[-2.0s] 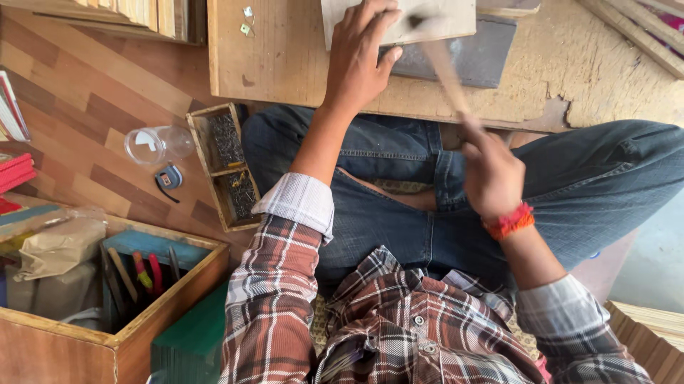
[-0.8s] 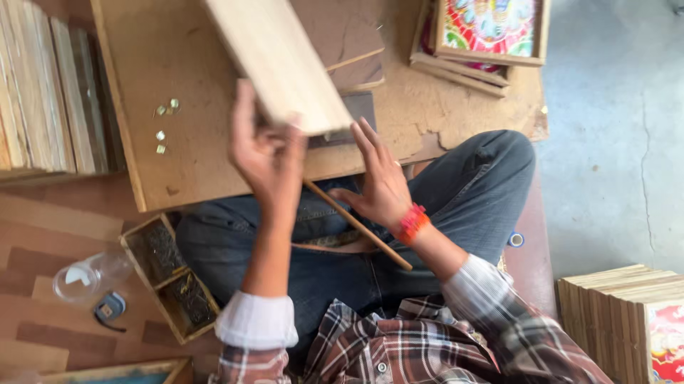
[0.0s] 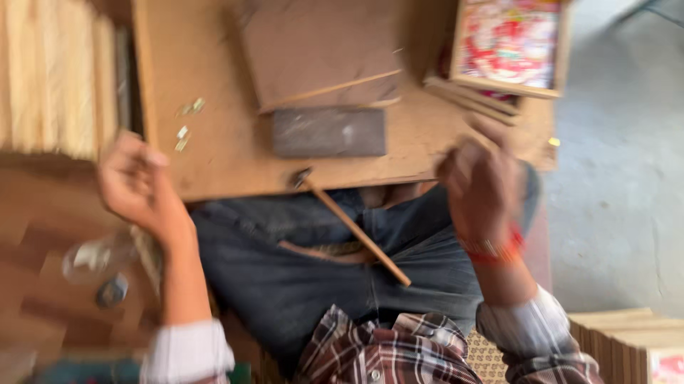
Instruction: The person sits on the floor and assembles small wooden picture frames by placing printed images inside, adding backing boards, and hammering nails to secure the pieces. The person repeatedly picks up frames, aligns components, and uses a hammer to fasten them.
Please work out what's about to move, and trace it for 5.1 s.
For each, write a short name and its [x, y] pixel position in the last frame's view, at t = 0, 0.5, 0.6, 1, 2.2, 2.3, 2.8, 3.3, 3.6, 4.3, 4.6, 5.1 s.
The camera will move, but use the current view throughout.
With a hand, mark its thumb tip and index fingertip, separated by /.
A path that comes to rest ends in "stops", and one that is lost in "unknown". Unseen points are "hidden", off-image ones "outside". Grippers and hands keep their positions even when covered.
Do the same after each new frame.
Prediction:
wooden deity picture frame with grey backing: hidden hidden hidden hidden [146, 191] [156, 184] [96, 188] [138, 100] [133, 160] [91, 194] [91, 197] [98, 192]
small metal hanger hook: hidden hidden hidden hidden [199, 51] [181, 66] [161, 153] hidden hidden hidden hidden [50, 140]
left hand: [160, 155]/[134, 147] outside outside unknown
right hand: [487, 156]/[474, 125] [307, 301]/[264, 273] [301, 333]/[256, 307] [195, 133]/[179, 119] [201, 68]/[206, 54] [180, 77]/[179, 64] [146, 147]/[135, 133] [154, 113]/[145, 101] [192, 135]/[181, 134] [68, 132]/[25, 129] [67, 150]/[17, 140] [118, 146]/[25, 100]

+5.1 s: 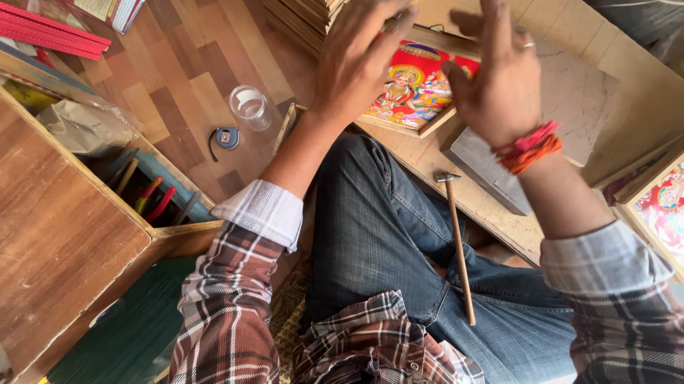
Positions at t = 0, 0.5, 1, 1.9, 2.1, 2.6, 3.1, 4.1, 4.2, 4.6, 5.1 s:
small wooden-handled hammer: [460, 245] [460, 245] [460, 245] [460, 245] [458, 234] [507, 208] [559, 228] [468, 242] stops
wooden deity picture frame with grey backing: [411, 83] [404, 72] [435, 59] [518, 135] [513, 139] [509, 144] [504, 149] [501, 134] [503, 136] [593, 179] outside
small metal hanger hook: [433, 29] [433, 29] [433, 29] [433, 29] [524, 159] [500, 162] [484, 165] [484, 165] [487, 165] hidden hidden
left hand: [389, 39]/[408, 7] [310, 132]/[308, 123] [311, 143]/[313, 127] [488, 149]/[489, 147] [490, 157]/[492, 152] [487, 161]/[486, 154] [482, 157]/[488, 150] [455, 130]/[452, 102] [458, 127]/[449, 98] [594, 239]/[608, 184] [367, 51]/[353, 25]
right hand: [451, 67]/outside [466, 58]/[442, 27] [523, 42]/[533, 10] [490, 203]/[504, 182] [459, 267]/[465, 239] [511, 255]/[524, 230] [534, 258]/[552, 239] [478, 281]/[481, 252] [468, 272]/[474, 246] [524, 222]/[547, 210] [621, 241]/[609, 233]

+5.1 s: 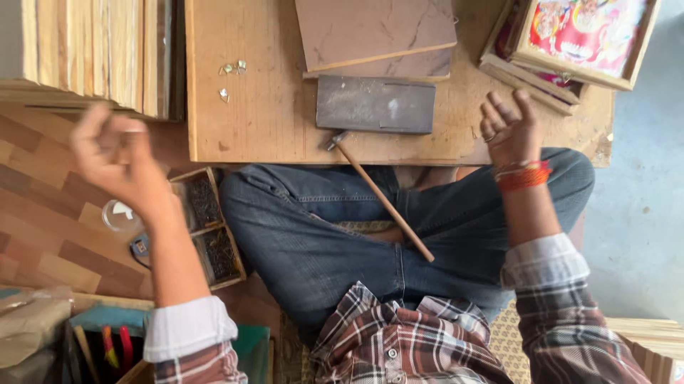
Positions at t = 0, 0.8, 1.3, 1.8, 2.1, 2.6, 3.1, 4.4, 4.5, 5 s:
wooden deity picture frame with grey backing: hidden hidden [39, 156] [196, 103] [258, 135] [248, 113] [204, 139] [205, 156] [206, 156] [199, 152]
small metal hanger hook: hidden hidden hidden outside [390, 56] [317, 26] [279, 31] [187, 101] [185, 105] [180, 90]
left hand: [135, 117]/[98, 105] [9, 102]/outside [75, 203]/[34, 192] [101, 210]/[83, 169] [141, 199]/[130, 164] [189, 151]/[179, 142] [159, 109]/[151, 103] [181, 136]/[172, 134] [179, 136]/[172, 129] [166, 124]/[141, 103]
right hand: [527, 90]/[518, 85] [272, 86]/[259, 72] [253, 68]/[252, 63] [347, 7]/[342, 17] [384, 72]/[382, 64] [313, 39]/[326, 41] [274, 40]/[282, 40] [195, 99]/[185, 105] [197, 105]/[190, 110] [225, 107]/[177, 92]

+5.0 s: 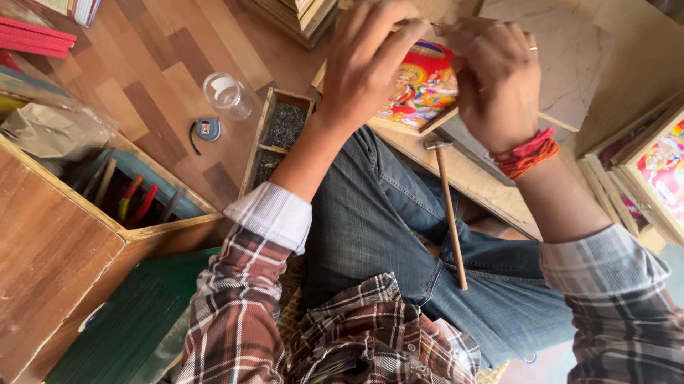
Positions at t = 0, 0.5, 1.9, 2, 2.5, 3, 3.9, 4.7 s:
small wooden-handled hammer: [450, 211] [450, 211] [501, 211] [526, 207] [514, 180] [524, 183] [546, 193] outside
wooden deity picture frame with grey backing: [415, 80] [479, 34] [498, 113] [499, 112] [495, 112] [487, 121] [498, 95] [636, 139]
small metal hanger hook: [436, 25] hidden [479, 135] [479, 135] [479, 135] [479, 135] [479, 135] hidden
left hand: [400, 43]/[421, 13] [295, 132]/[291, 120] [472, 118]/[471, 117] [491, 126]/[491, 123] [484, 132]/[482, 125] [472, 137]/[487, 115] [459, 126]/[456, 92] [610, 83]/[600, 54]
right hand: [461, 60]/[454, 24] [580, 56]/[605, 32] [488, 259]/[510, 237] [511, 253]/[532, 232] [512, 235]/[523, 210] [519, 233]/[523, 217] [519, 243]/[537, 223] outside

